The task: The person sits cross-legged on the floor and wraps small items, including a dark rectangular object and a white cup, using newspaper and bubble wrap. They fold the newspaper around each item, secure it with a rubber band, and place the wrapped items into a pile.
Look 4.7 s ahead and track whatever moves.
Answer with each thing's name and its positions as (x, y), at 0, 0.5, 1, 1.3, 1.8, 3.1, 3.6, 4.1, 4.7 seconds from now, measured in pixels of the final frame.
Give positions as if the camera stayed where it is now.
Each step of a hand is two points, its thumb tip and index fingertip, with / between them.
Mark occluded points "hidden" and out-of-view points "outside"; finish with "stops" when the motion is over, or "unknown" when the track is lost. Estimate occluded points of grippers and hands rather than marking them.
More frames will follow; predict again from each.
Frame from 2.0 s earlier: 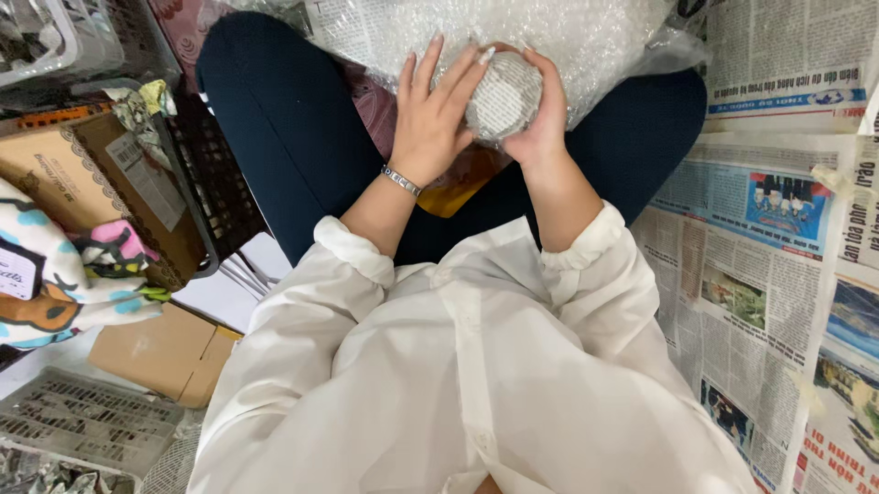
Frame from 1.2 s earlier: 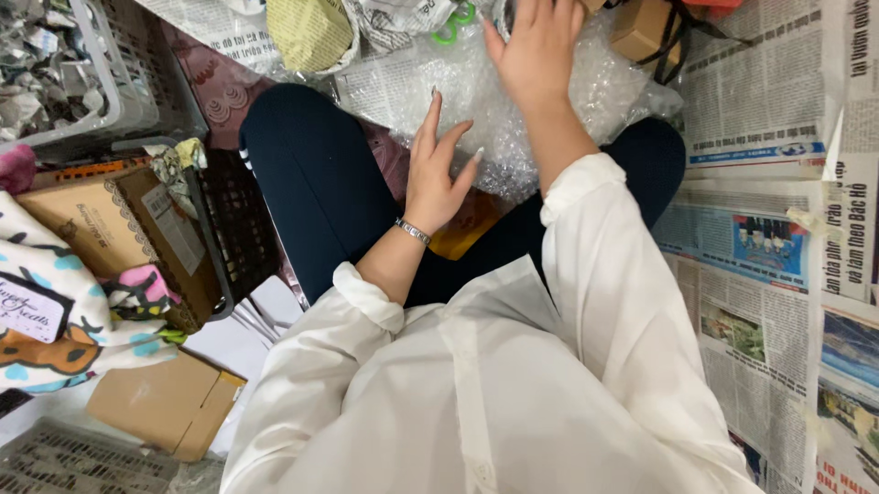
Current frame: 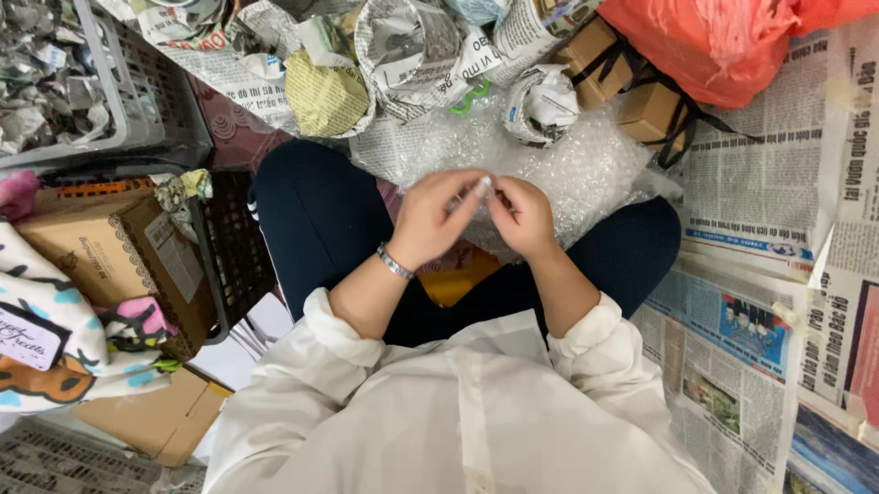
newspaper sheet with blue lettering: hidden hidden hidden hidden hidden (425, 205) (469, 239) (495, 233) (469, 219)
left hand: (477, 194)/(481, 179) (471, 181)/(473, 169) outside outside outside (413, 190)/(417, 195) (450, 239)/(459, 222) (457, 239)/(468, 228) (458, 245)/(450, 245)
right hand: (489, 197)/(486, 180) (470, 200)/(471, 186) (465, 185)/(464, 173) (466, 186)/(465, 174) (482, 182)/(499, 148) (498, 224)/(549, 198) (469, 264)/(481, 223) (524, 246)/(509, 230) (457, 285)/(502, 234)

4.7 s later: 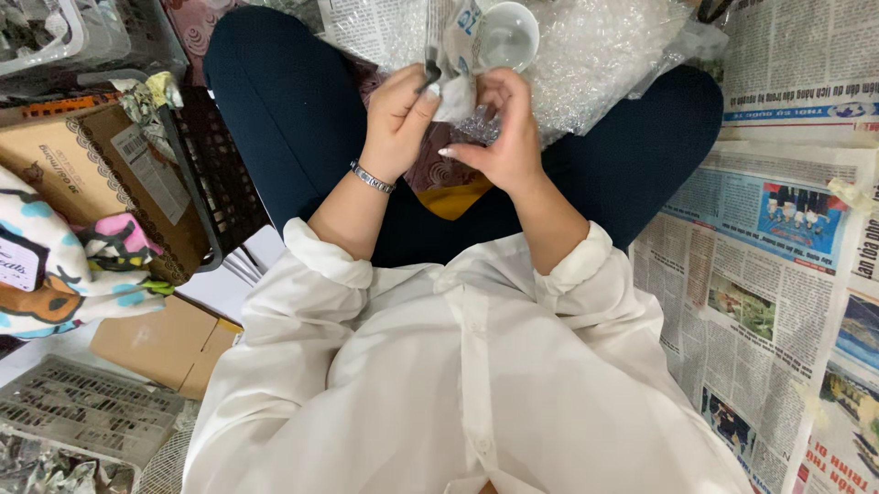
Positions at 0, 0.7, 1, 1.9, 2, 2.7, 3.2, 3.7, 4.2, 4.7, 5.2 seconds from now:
white cup: (505, 37) (505, 37) (505, 37) (505, 37) (505, 37) hidden hidden (525, 51) (606, 43) (461, 123) (461, 150)
newspaper sheet with blue lettering: (452, 58) (490, 74) (473, 74) (436, 95) (432, 93) (486, 95) (485, 87) (414, 64) (442, 71) (460, 42) (482, 49)
left hand: (441, 91)/(433, 95) (430, 97)/(427, 110) (369, 56)/(375, 66) (411, 72)/(396, 54) (395, 62)/(392, 61) (316, 67)/(373, 61) (422, 94)/(414, 44) (349, 44)/(363, 44) (397, 55)/(399, 37) (393, 61)/(418, 46) (421, 48)/(441, 59)
right hand: (444, 148)/(491, 74) (574, 71)/(566, 73) (570, 74)/(555, 69) (484, 126)/(476, 124) (497, 120)/(489, 116) (634, 63)/(634, 24) (598, 58)/(588, 43) (515, 90)/(526, 53) (596, 66)/(598, 45) (481, 140)/(480, 118) (490, 166)/(478, 156)

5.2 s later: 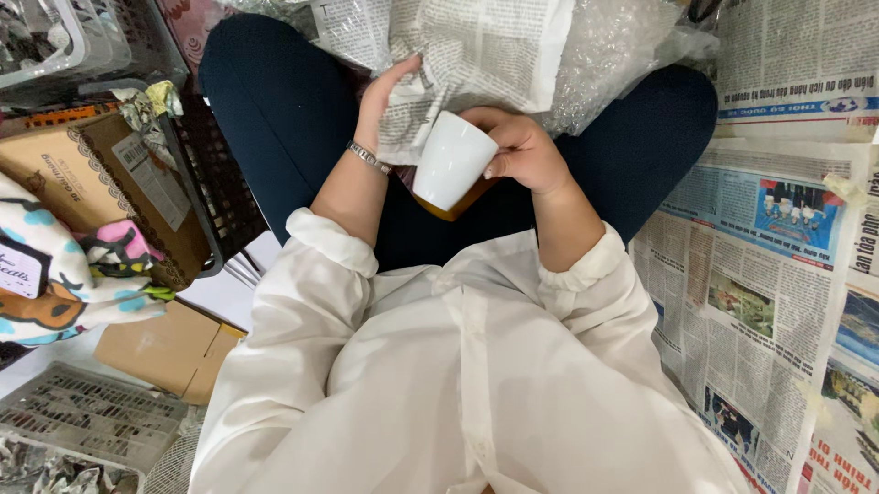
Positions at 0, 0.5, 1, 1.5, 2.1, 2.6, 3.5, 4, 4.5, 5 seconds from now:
white cup: (453, 159) (465, 80) (462, 73) (459, 81) (467, 77) (476, 71) hidden hidden hidden hidden
newspaper sheet with blue lettering: (474, 58) (440, 46) (421, 84) (446, 44) (462, 39) (466, 87) (480, 74) (479, 77) (486, 54) (473, 68)
left hand: (414, 58)/(433, 69) (423, 62)/(424, 40) (396, 48)/(394, 24) (445, 120)/(477, 77) (459, 108)/(475, 42) (454, 119)/(457, 70) (473, 122)/(476, 52) (478, 134)/(476, 66) (455, 110)/(480, 44) (463, 125)/(462, 56)
right hand: (484, 173)/(472, 163) (489, 107)/(483, 89) (475, 89)/(474, 92) (466, 109)/(463, 111) (480, 113)/(481, 102) (490, 90)/(498, 92) (493, 111)/(505, 73) (490, 135)/(489, 77) (496, 98)/(503, 33) (486, 135)/(493, 71)

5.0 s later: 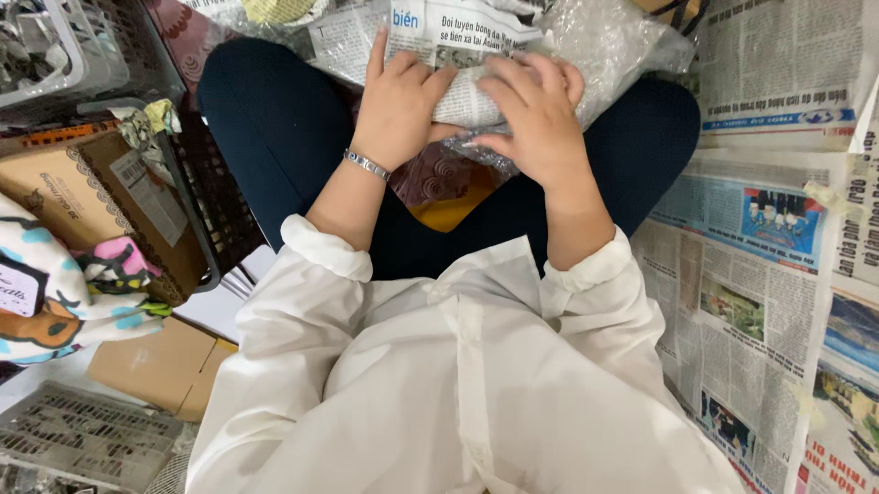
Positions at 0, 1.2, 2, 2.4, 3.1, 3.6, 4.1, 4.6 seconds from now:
newspaper sheet with blue lettering: (464, 80) (459, 79) (475, 81) (478, 139) (442, 125) (445, 114) (440, 95) (453, 107)
left hand: (456, 134)/(453, 68) (444, 120)/(439, 44) (448, 110)/(471, 61) (449, 103)/(464, 84) (467, 156)/(451, 101) (459, 140)/(430, 90) (438, 112)/(411, 79) (456, 129)/(428, 83)
right hand: (478, 144)/(484, 82) (470, 113)/(474, 56) (473, 100)/(496, 58) (488, 99)/(489, 76) (459, 147)/(465, 125) (464, 141)/(458, 114) (427, 151)/(441, 115) (447, 125)/(469, 99)

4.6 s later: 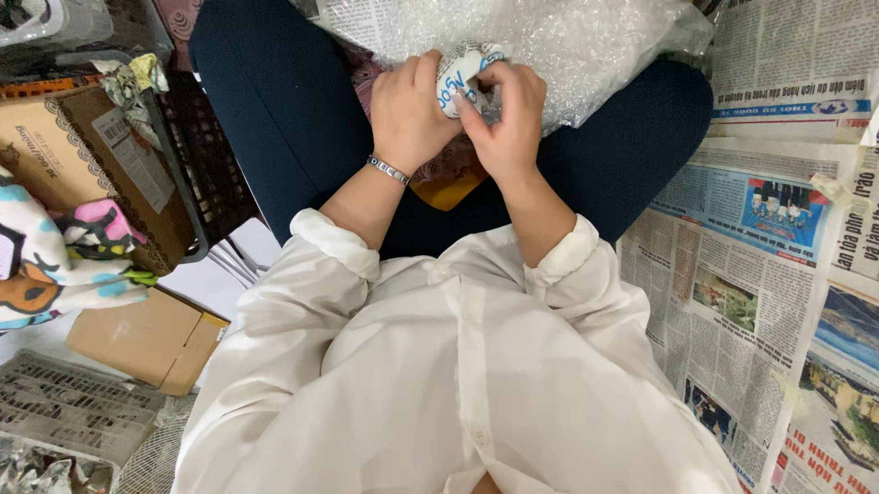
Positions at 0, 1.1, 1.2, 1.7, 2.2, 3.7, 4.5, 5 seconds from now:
newspaper sheet with blue lettering: (464, 78) (461, 87) (462, 88) (462, 88) (456, 89) (470, 61) (465, 64) (481, 51)
left hand: (464, 103)/(439, 52) (463, 111)/(444, 61) (464, 113)/(446, 62) (467, 112)/(447, 60) (468, 122)/(453, 71) (425, 61)/(396, 8) (487, 95)/(465, 13) (491, 86)/(471, 13)
right hand: (457, 98)/(483, 71) (462, 106)/(473, 93) (462, 111)/(473, 92) (453, 109)/(469, 88) (452, 118)/(469, 114) (494, 107)/(505, 32) (489, 93)/(525, 14) (505, 58)/(497, 32)

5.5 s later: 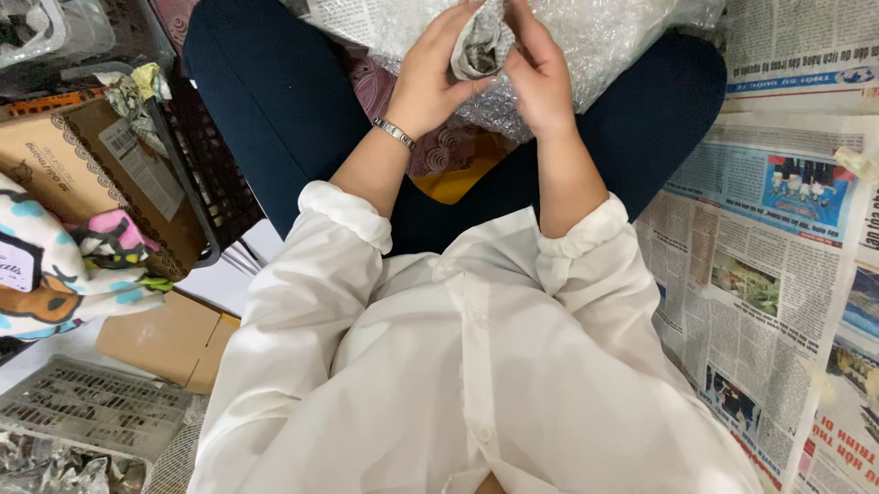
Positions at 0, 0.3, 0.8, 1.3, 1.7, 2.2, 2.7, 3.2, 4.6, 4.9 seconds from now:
left hand: (490, 82)/(477, 7) (491, 84)/(479, 8) (480, 84)/(474, 6) (489, 85)/(475, 13) (485, 98)/(478, 14) (467, 79)/(482, 22) (456, 71)/(479, 23) (480, 64)/(481, 25) outside (435, 3)/outside
right hand: (506, 52)/(512, 1) (517, 55)/(507, 12) (487, 84)/(478, 40) (484, 60)/(476, 15) (481, 57)/(472, 46) (491, 71)/(466, 48) (478, 44)/(469, 31) (485, 51)/outside (459, 44)/(461, 4) (472, 27)/(462, 23)

